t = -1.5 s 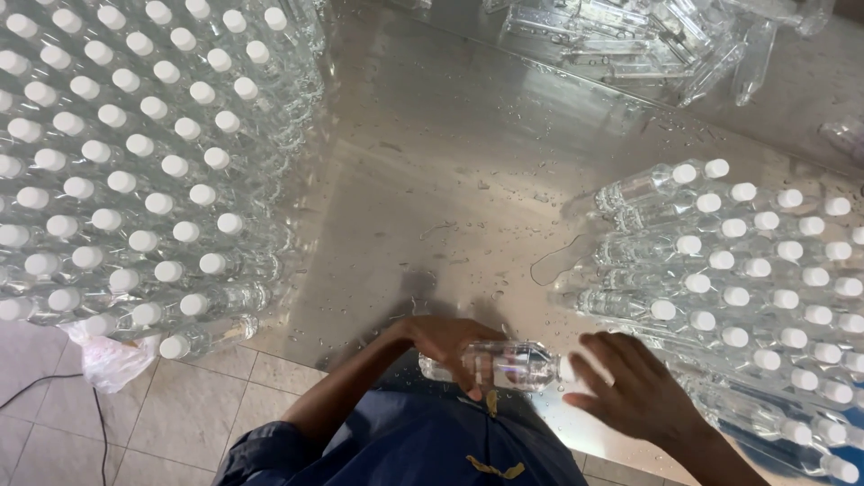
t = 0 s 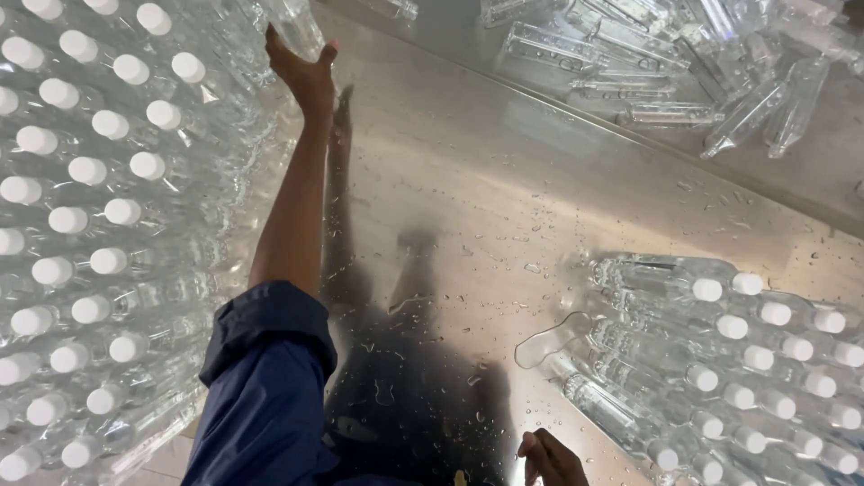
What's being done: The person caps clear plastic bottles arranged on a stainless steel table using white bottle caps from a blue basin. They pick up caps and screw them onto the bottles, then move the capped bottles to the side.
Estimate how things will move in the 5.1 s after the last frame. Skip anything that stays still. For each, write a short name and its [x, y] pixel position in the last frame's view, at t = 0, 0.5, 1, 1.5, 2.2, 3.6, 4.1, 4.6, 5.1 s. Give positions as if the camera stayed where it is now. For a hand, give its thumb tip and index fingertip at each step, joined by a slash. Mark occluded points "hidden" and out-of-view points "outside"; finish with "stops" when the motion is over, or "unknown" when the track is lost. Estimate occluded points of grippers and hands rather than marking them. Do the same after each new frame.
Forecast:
clear plastic bottle with white cap: [293, 23] [267, 22] [267, 22] [267, 22] [267, 22] hidden hidden hidden hidden
clear plastic bottle with white cap: [652, 278] [652, 278] [652, 278] [631, 278] [447, 469] [357, 100] [317, 26] hidden hidden
left hand: [337, 40]/[266, 22] [306, 38]/[304, 25] [309, 57]/[306, 50] [500, 328]/[503, 279] outside/[477, 468] [390, 112]/[333, 83] [345, 37]/[297, 42] [323, 7]/[324, 13] unknown
right hand: [525, 435]/[521, 465] [517, 434]/[511, 460] [572, 427]/[572, 425] [646, 280]/[671, 273] [523, 476]/[523, 444] [537, 411]/[522, 457] [520, 393]/[509, 430] [524, 397]/[510, 432] [525, 406]/[507, 434]

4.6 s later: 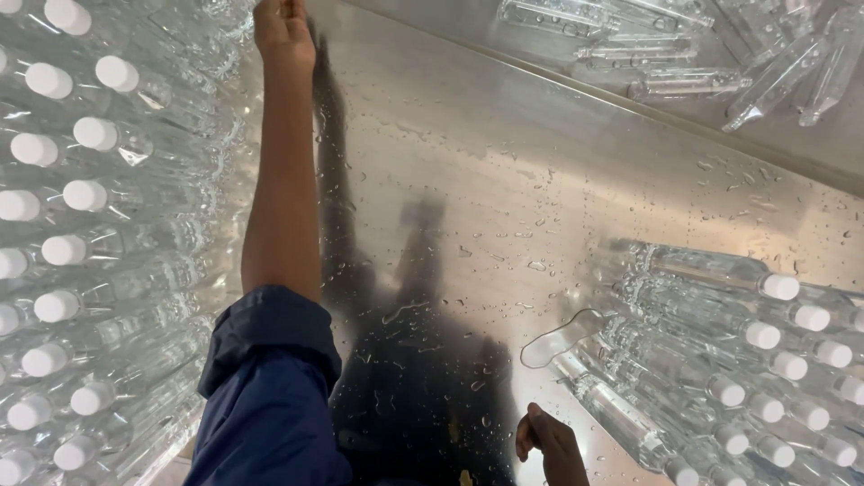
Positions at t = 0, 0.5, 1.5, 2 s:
clear plastic bottle with white cap: [617, 414] [617, 414] outside outside
right hand: [531, 406]/[517, 442] [531, 422]/[514, 449] outside outside

